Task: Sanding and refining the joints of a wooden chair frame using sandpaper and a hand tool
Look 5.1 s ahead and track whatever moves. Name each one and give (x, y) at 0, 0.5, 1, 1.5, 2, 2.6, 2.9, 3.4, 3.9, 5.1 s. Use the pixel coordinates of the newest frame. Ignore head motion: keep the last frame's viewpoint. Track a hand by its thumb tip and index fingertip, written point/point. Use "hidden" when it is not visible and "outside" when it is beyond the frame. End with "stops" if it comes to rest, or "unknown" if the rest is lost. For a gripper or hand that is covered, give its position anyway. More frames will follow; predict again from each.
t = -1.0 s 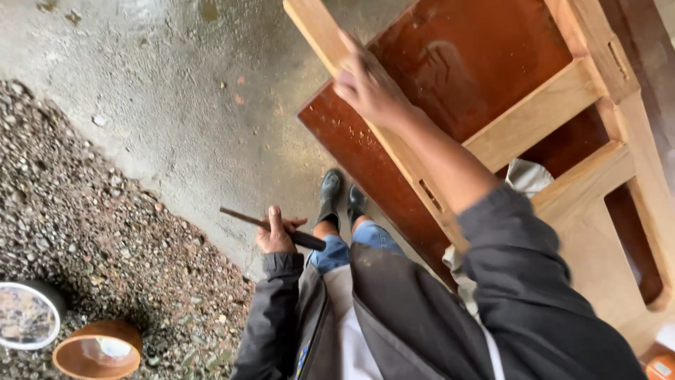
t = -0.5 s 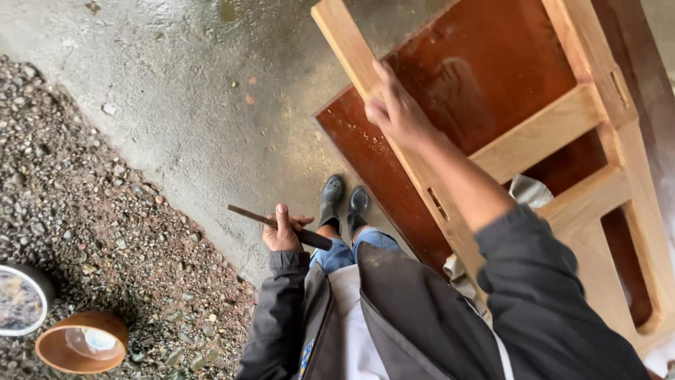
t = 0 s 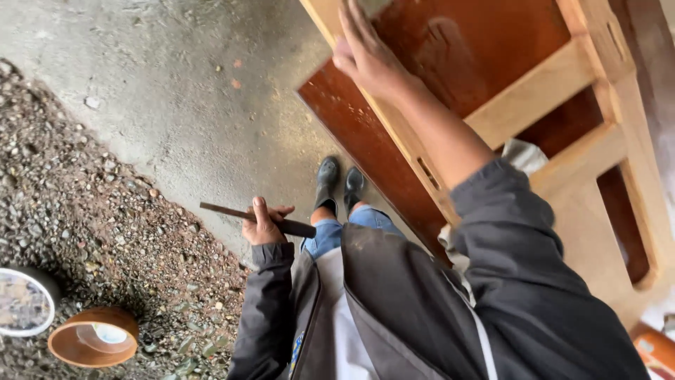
metal file with black handle: (258, 220) (337, 195) (434, 186) (436, 160) (446, 175) (459, 197) (480, 261) (474, 254) (411, 244) (391, 248)
reddish sandpaper piece: hidden hidden hidden hidden hidden (488, 308) (503, 318) (546, 326) (550, 266) (564, 213)
dark gray-green sandpaper piece: hidden (504, 233) (504, 233) (504, 233) (504, 233) (504, 233) (504, 233) (504, 233) (504, 233) (530, 227)
left hand: (256, 198)/(276, 218) (358, 178)/(358, 182) (418, 190)/(435, 157) (420, 176)/(432, 164) (424, 179)/(452, 167) (444, 206)/(463, 193) (456, 255)/(498, 246) (454, 258)/(488, 236) (411, 256)/(421, 228) (406, 227)/(410, 225)
right hand: (334, 55)/(342, 5) (484, 167)/(487, 166) (495, 248)/(489, 238) (508, 291)/(502, 298) (504, 301)/(498, 309) (521, 326)/(524, 322) (534, 334)/(539, 327) (576, 345)/(583, 341) (582, 296)/(583, 288) (536, 248)/(544, 247)

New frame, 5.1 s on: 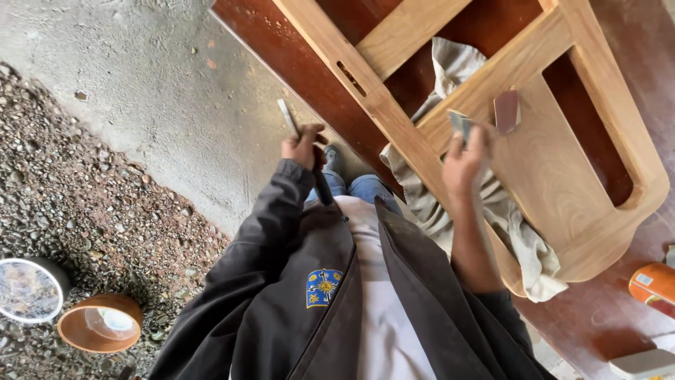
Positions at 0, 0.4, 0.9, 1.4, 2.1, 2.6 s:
metal file with black handle: (304, 151) (344, 108) (343, 100) (345, 95) (348, 118) (346, 119)
dark gray-green sandpaper piece: (460, 127) (394, 103) (393, 104) (418, 101) hidden hidden
left hand: (315, 126)/(323, 126) (358, 92)/(321, 69) (358, 91)/(322, 69) (358, 93)/(324, 70) (365, 91)/(334, 63) (365, 91)/(326, 70)
right hand: (453, 134)/(461, 131) (387, 120)/(392, 100) (390, 120)/(389, 103) (420, 124)/(411, 108) (408, 147)/(418, 116) (399, 125)/(405, 110)

